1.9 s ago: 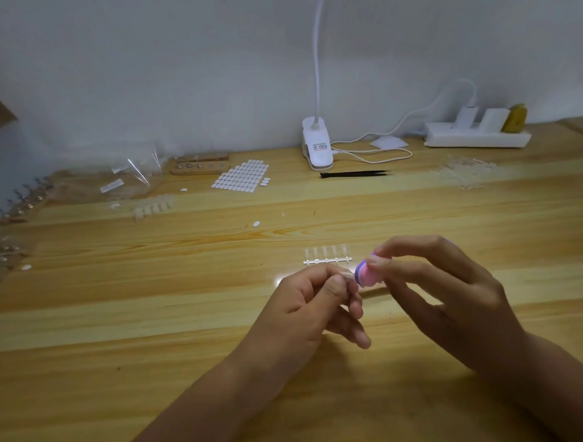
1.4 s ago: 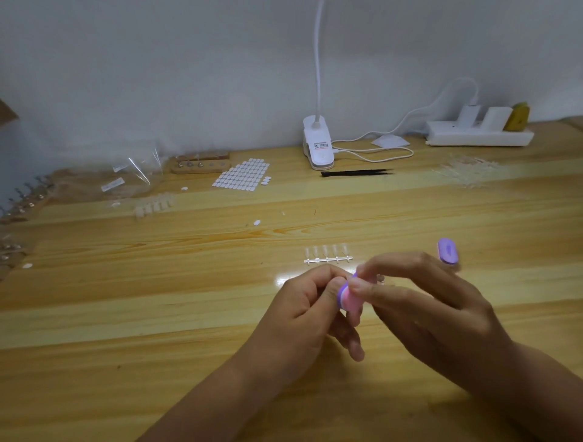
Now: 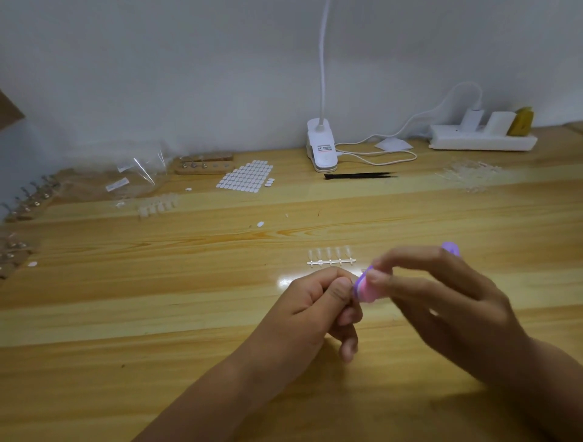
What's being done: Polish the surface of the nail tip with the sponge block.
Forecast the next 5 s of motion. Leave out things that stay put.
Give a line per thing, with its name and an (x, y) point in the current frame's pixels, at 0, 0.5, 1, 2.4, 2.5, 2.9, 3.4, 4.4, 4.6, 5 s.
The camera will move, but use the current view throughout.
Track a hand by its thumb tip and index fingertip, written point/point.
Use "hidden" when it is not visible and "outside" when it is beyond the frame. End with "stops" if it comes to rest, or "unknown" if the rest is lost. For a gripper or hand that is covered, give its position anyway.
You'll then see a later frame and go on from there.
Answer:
pink and purple sponge block: (366, 287) (349, 315) (383, 259) (366, 288) (351, 304) (360, 294) (353, 300) (348, 308) (358, 308) (391, 266)
left hand: (351, 279)/(359, 309) (350, 282)/(360, 311) (351, 280)/(357, 307) (354, 286)/(358, 317) (353, 287)/(358, 318) (360, 282)/(360, 310) (356, 278)/(364, 306) (354, 278)/(370, 296) (351, 272)/(364, 295) (355, 276)/(368, 291)
right hand: (393, 278)/(374, 261) (376, 300)/(355, 283) (401, 259)/(392, 241) (387, 282)/(371, 266) (378, 294)/(358, 277) (387, 286)/(368, 267) (380, 290)/(363, 272) (378, 294)/(357, 279) (381, 292)/(360, 283) (400, 270)/(396, 241)

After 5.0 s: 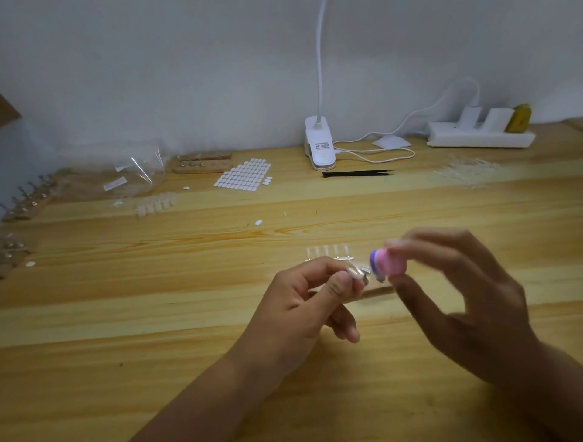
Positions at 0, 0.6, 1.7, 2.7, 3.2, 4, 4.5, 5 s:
pink and purple sponge block: (387, 262) (393, 247) (370, 282) (374, 288) (414, 226) (380, 254) (406, 261) (395, 277)
nail tip on metal stand: (357, 274) (353, 276) hidden hidden (309, 243) (353, 284) stops
left hand: (352, 273)/(365, 288) (350, 272)/(360, 299) (354, 279)/(358, 314) (362, 282)/(364, 319) (318, 252)/(331, 267) (356, 280)/(362, 273) (353, 281)/(349, 278) (356, 283)/(352, 279)
right hand: (397, 266)/(393, 237) (403, 251)/(397, 227) (387, 276)/(376, 254) (392, 283)/(370, 271) (424, 237)/(415, 218) (391, 263)/(382, 242) (411, 272)/(392, 253) (369, 272)/(376, 270)

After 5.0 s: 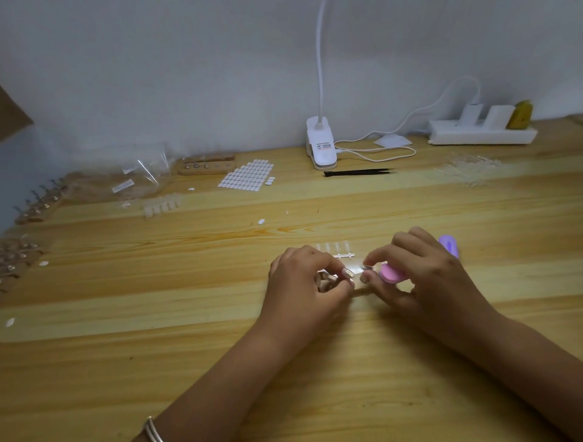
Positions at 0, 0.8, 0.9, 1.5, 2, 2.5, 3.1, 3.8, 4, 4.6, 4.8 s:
pink and purple sponge block: (394, 272) (428, 265) (422, 256) (367, 269) (364, 271) (372, 260) (366, 271) (362, 265) (359, 263) (385, 261) (402, 262)
nail tip on metal stand: (366, 270) (372, 281) (368, 281) (364, 285) (362, 286) (362, 281) (361, 286) (360, 283) (358, 280) (346, 277) (351, 272)
left hand: (356, 279)/(352, 275) (371, 295)/(370, 255) (367, 296)/(368, 261) (364, 290)/(367, 252) (363, 290)/(368, 257) (364, 292)/(370, 259) (363, 292)/(370, 259) (361, 289)/(368, 258) (359, 287)/(365, 255) (351, 282)/(361, 262) (344, 268)/(368, 262)
right hand: (369, 268)/(375, 266) (381, 271)/(372, 262) (403, 270)/(386, 248) (378, 275)/(372, 246) (376, 274)/(370, 250) (383, 268)/(376, 244) (381, 272)/(368, 252) (380, 270)/(372, 245) (373, 268)/(367, 243) (380, 280)/(381, 248) (401, 274)/(378, 255)

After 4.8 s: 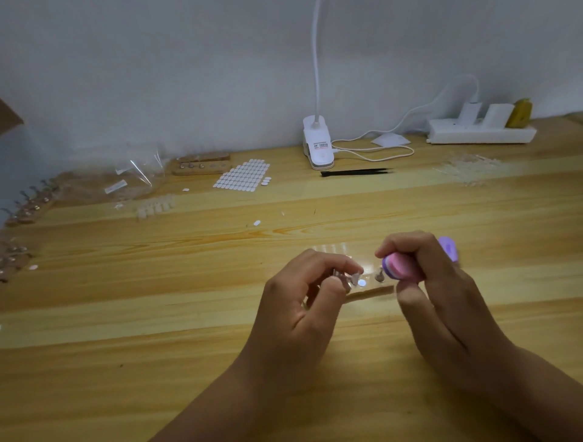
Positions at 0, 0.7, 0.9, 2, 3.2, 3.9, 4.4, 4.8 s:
pink and purple sponge block: (401, 267) (403, 281) (403, 286) (356, 286) (356, 287) (356, 289) (372, 261) (377, 258)
nail tip on metal stand: (348, 278) (360, 277) (358, 280) hidden hidden hidden (348, 268) (348, 269)
left hand: (341, 273)/(365, 266) (355, 285)/(366, 257) (354, 288)/(365, 267) (346, 280)/(351, 268) (345, 280)/(355, 268) (348, 281)/(356, 269) (352, 274)/(353, 271) (342, 272)/(355, 271)
right hand: (400, 279)/(375, 260) (372, 281)/(372, 274) (371, 278)/(373, 277) (374, 277)/(354, 257) (370, 281)/(356, 256) (371, 281)/(355, 260) (377, 268)/(367, 249) (378, 267)/(378, 244)

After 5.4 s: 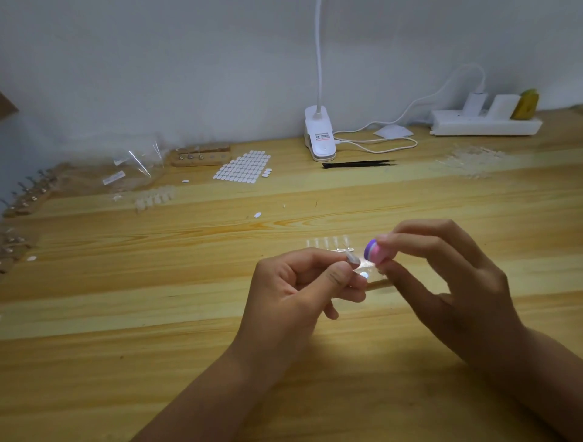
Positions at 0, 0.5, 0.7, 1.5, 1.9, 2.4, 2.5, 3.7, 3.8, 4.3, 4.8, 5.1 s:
pink and purple sponge block: (379, 251) (364, 275) (377, 259) (365, 279) (374, 259) (364, 288) (373, 272) (367, 286) (380, 260) (360, 289) (355, 270) (368, 256)
nail tip on metal stand: (352, 259) (354, 261) (355, 262) (350, 265) (347, 266) (352, 272) stops
left hand: (346, 264)/(360, 264) (354, 268)/(369, 268) (350, 266)/(364, 268) (350, 272)/(364, 291) (340, 269)/(356, 295) (354, 275)/(361, 307) (354, 274)/(356, 306) (356, 279)/(360, 315) (350, 271)/(350, 300) (354, 272)/(359, 305) (358, 284)/(376, 285) (356, 282)/(366, 285)
right hand: (382, 260)/(383, 236) (372, 276)/(369, 256) (380, 266)/(379, 243) (376, 274)/(361, 259) (383, 260)/(376, 241) (376, 283)/(367, 257) (384, 270)/(368, 254) (377, 282)/(363, 263) (387, 264)/(376, 245) (372, 285)/(361, 264) (368, 272)/(361, 248) (374, 264)/(366, 243)

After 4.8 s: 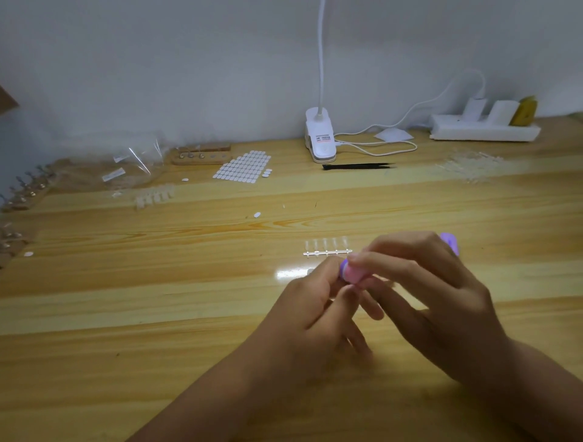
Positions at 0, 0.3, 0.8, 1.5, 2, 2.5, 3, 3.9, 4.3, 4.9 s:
pink and purple sponge block: (354, 271) (367, 257) (381, 248) (375, 260) (361, 275) (361, 277) (366, 268) (409, 272) (422, 246) (405, 258)
nail tip on metal stand: (351, 273) (351, 272) (351, 273) (353, 270) (346, 263) (347, 265) (348, 264) (362, 273) (374, 257) (361, 268)
left hand: (357, 285)/(374, 286) (355, 283)/(365, 287) (355, 284)/(364, 285) (361, 286)/(364, 284) (352, 273)/(367, 266) (352, 271)/(366, 284) (353, 271)/(367, 283) (357, 275)/(365, 284) (351, 276)/(346, 239) (331, 282)/(337, 265)
right hand: (367, 273)/(360, 249) (373, 265)/(365, 244) (385, 257)/(381, 232) (379, 271)/(372, 247) (369, 279)/(358, 256) (368, 276)/(358, 260) (371, 273)/(365, 251) (368, 281)/(360, 259) (376, 264)/(376, 251) (368, 278)/(363, 259)

